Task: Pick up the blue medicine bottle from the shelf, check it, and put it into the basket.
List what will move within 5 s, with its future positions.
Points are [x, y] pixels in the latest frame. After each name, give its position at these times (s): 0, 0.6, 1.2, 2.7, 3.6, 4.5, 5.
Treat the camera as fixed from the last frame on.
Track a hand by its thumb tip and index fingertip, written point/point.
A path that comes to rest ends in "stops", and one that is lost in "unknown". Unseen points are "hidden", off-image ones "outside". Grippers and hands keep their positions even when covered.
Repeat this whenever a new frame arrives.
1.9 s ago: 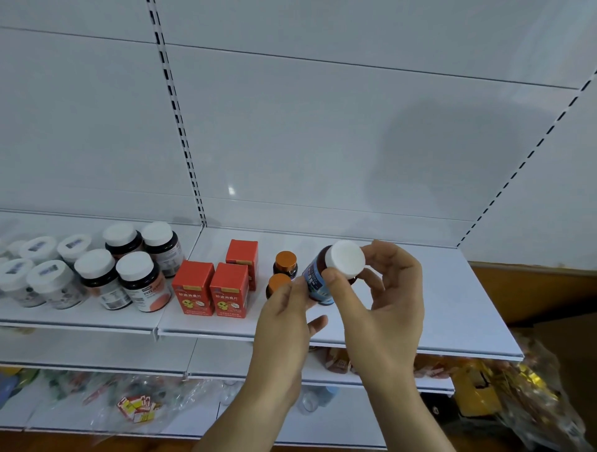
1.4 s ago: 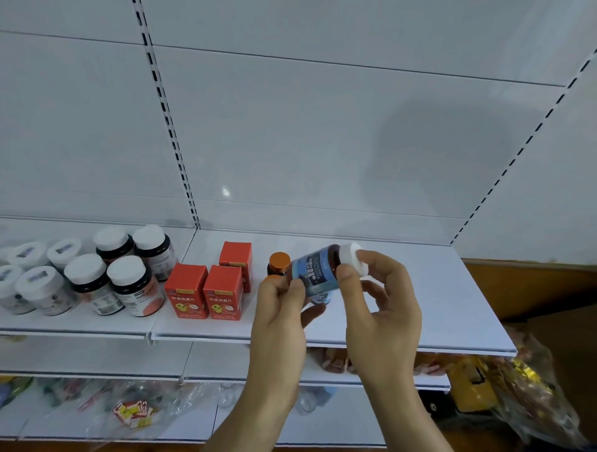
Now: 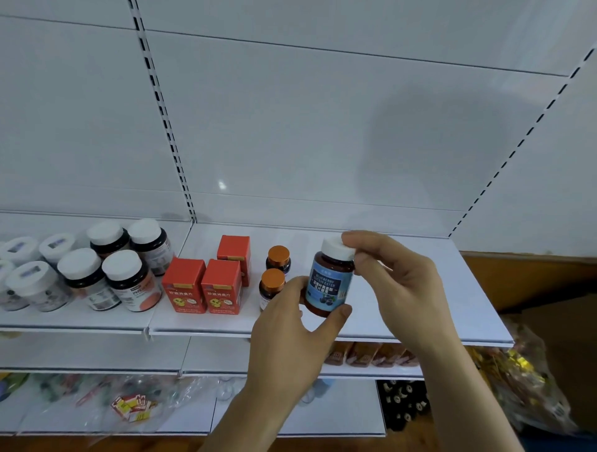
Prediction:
brown medicine bottle with blue label and white cap: [329, 277] [335, 299] [320, 305] stops
brown medicine bottle with blue label and white cap: [321, 278] [321, 278] [321, 278] [337, 252] [340, 247] [330, 254] [328, 259]
left hand: [346, 304]/[317, 270] [331, 324]/[312, 297] [313, 329]/[308, 316] [315, 268]/[314, 257] [307, 264]/[310, 250] [297, 266]/[306, 253] [298, 268]/[308, 261]
right hand: [361, 256]/[344, 245] [342, 292]/[342, 283] [328, 305]/[327, 293] [376, 242]/[374, 239] [375, 250]/[372, 239] [366, 243]/[367, 246] [372, 246]/[367, 248]

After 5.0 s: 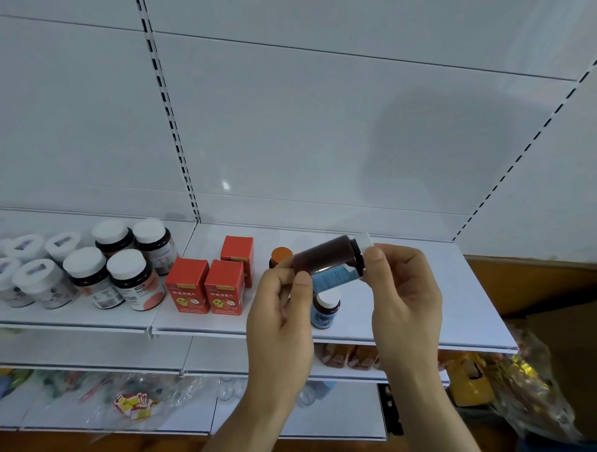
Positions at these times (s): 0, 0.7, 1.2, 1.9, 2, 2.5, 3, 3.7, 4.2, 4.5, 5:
brown medicine bottle with blue label and white cap: [332, 263] [327, 262] [328, 255] [329, 259] [326, 261] [328, 256] [336, 258] [340, 260] [355, 262] [380, 269] [465, 337]
left hand: [302, 271]/[311, 264] [301, 276]/[303, 262] [305, 272]/[300, 254] [297, 258]/[303, 268] [304, 263]/[304, 268] [308, 273]/[309, 270] [308, 272]/[324, 267] [343, 273]/[312, 243] [353, 282]/[325, 242] [378, 299]/[357, 258] [419, 339]/[412, 298]
right hand: [376, 249]/[371, 252] [366, 256]/[363, 261] [350, 251]/[360, 251] [362, 252]/[363, 252] [361, 251]/[360, 252] [332, 262]/[360, 241] [334, 274]/[371, 244] [370, 275]/[363, 265] [389, 258]/[383, 258] [398, 272]/[410, 251] [468, 336]/[482, 322]

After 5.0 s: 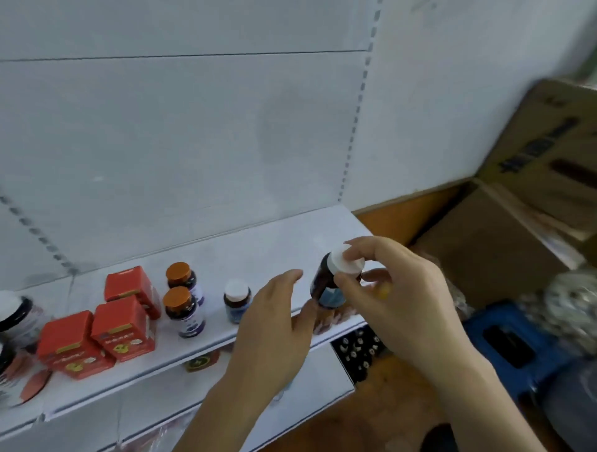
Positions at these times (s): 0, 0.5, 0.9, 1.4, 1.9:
brown medicine bottle with blue label and white cap: [336, 277] outside outside outside outside
left hand: [314, 294]/[303, 262] outside/[475, 423] outside outside outside
right hand: [337, 275]/[342, 259] outside outside outside outside

